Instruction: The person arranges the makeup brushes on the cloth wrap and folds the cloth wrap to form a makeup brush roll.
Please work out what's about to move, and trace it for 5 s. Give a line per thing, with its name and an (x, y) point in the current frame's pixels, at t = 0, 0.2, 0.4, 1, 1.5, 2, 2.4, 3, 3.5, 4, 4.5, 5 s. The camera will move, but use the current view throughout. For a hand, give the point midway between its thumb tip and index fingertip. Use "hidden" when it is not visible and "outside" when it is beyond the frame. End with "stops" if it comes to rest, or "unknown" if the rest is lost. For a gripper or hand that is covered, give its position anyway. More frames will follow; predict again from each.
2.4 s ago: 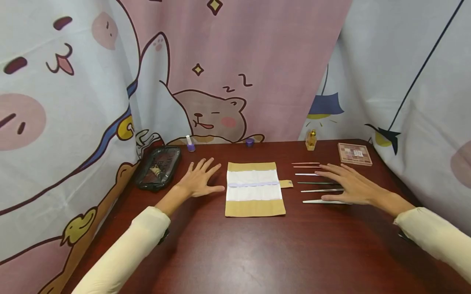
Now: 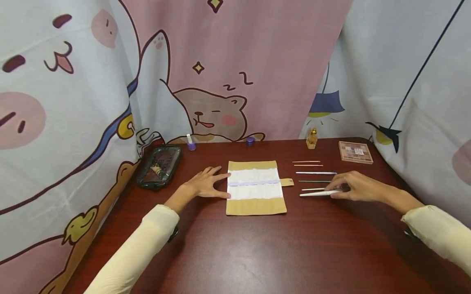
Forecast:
large white-handled powder brush: (325, 193) (324, 189) (323, 186) (307, 176) (292, 170) (277, 164) (265, 161) (250, 160) (242, 159) (236, 163) (234, 175) (233, 183)
right hand: (334, 195) (332, 189) (329, 185) (315, 168) (300, 154) (289, 150) (271, 145) (255, 144) (247, 144) (240, 149) (239, 161) (238, 172)

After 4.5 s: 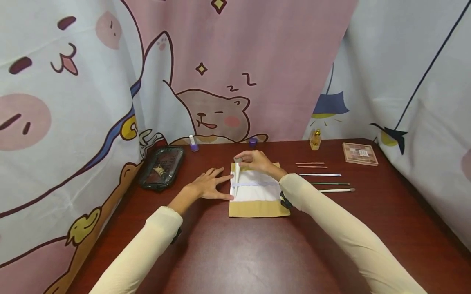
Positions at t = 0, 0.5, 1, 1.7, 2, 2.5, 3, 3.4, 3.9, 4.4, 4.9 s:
large white-handled powder brush: (237, 176) (236, 185) (237, 188) stops
right hand: (242, 162) (241, 173) (241, 179) (250, 173) (256, 171) (272, 168) (299, 166) (326, 170) (346, 182) (353, 190) (352, 192)

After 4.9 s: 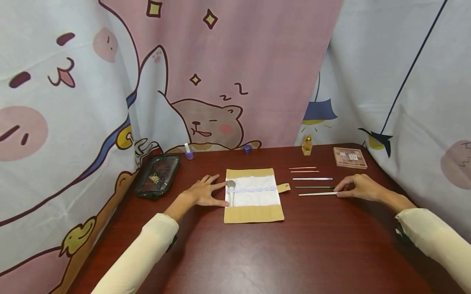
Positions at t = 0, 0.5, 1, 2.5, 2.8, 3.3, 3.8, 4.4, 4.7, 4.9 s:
slim white makeup brush: (322, 194) (321, 194) (321, 198) (304, 174) (291, 171) (271, 169) (251, 167) (240, 170) (238, 176) (238, 178)
right hand: (343, 194) (344, 196) (345, 197) (314, 151) (300, 148) (277, 147) (258, 147) (247, 152) (243, 158) (243, 162)

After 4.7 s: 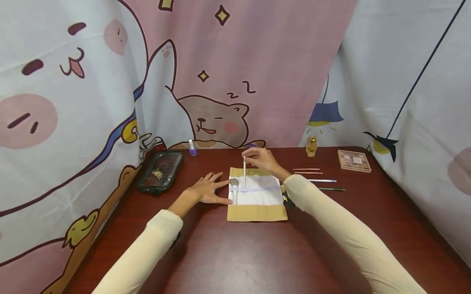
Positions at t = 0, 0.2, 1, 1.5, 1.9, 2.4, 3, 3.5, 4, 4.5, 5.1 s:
slim white makeup brush: (244, 174) (244, 177) (245, 188) (245, 193) stops
right hand: (248, 157) (248, 161) (249, 174) (249, 183) (249, 187) (252, 185) (252, 185) (266, 178) (287, 175) (315, 178) (336, 186)

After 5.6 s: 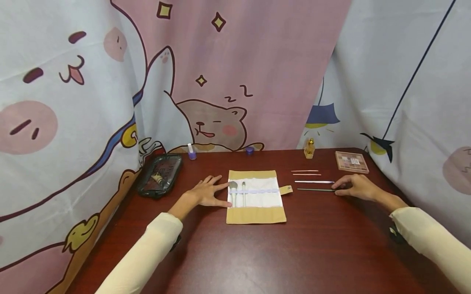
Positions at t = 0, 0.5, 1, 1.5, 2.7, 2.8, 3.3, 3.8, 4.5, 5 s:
thin dark green makeup brush: (319, 189) (322, 192) (317, 186) (321, 178) (275, 172) (272, 173) (261, 173) (255, 174) (254, 186) (254, 194)
right hand: (340, 191) (342, 190) (339, 181) (331, 157) (280, 153) (276, 153) (265, 153) (259, 155) (258, 170) (258, 182)

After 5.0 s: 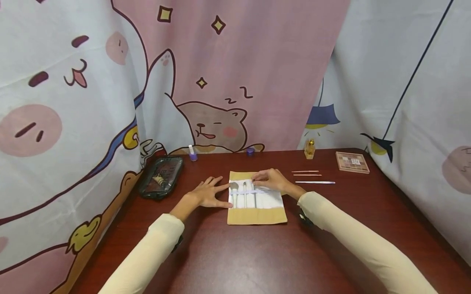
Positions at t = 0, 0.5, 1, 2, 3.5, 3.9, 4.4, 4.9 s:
thin pale lavender makeup brush: (315, 182) (315, 182) (315, 182) (315, 182) (316, 183) (317, 185) (316, 178) (310, 172)
right hand: (258, 182) (259, 187) (262, 185) (296, 175) (332, 184) (332, 181) (328, 169) (315, 154)

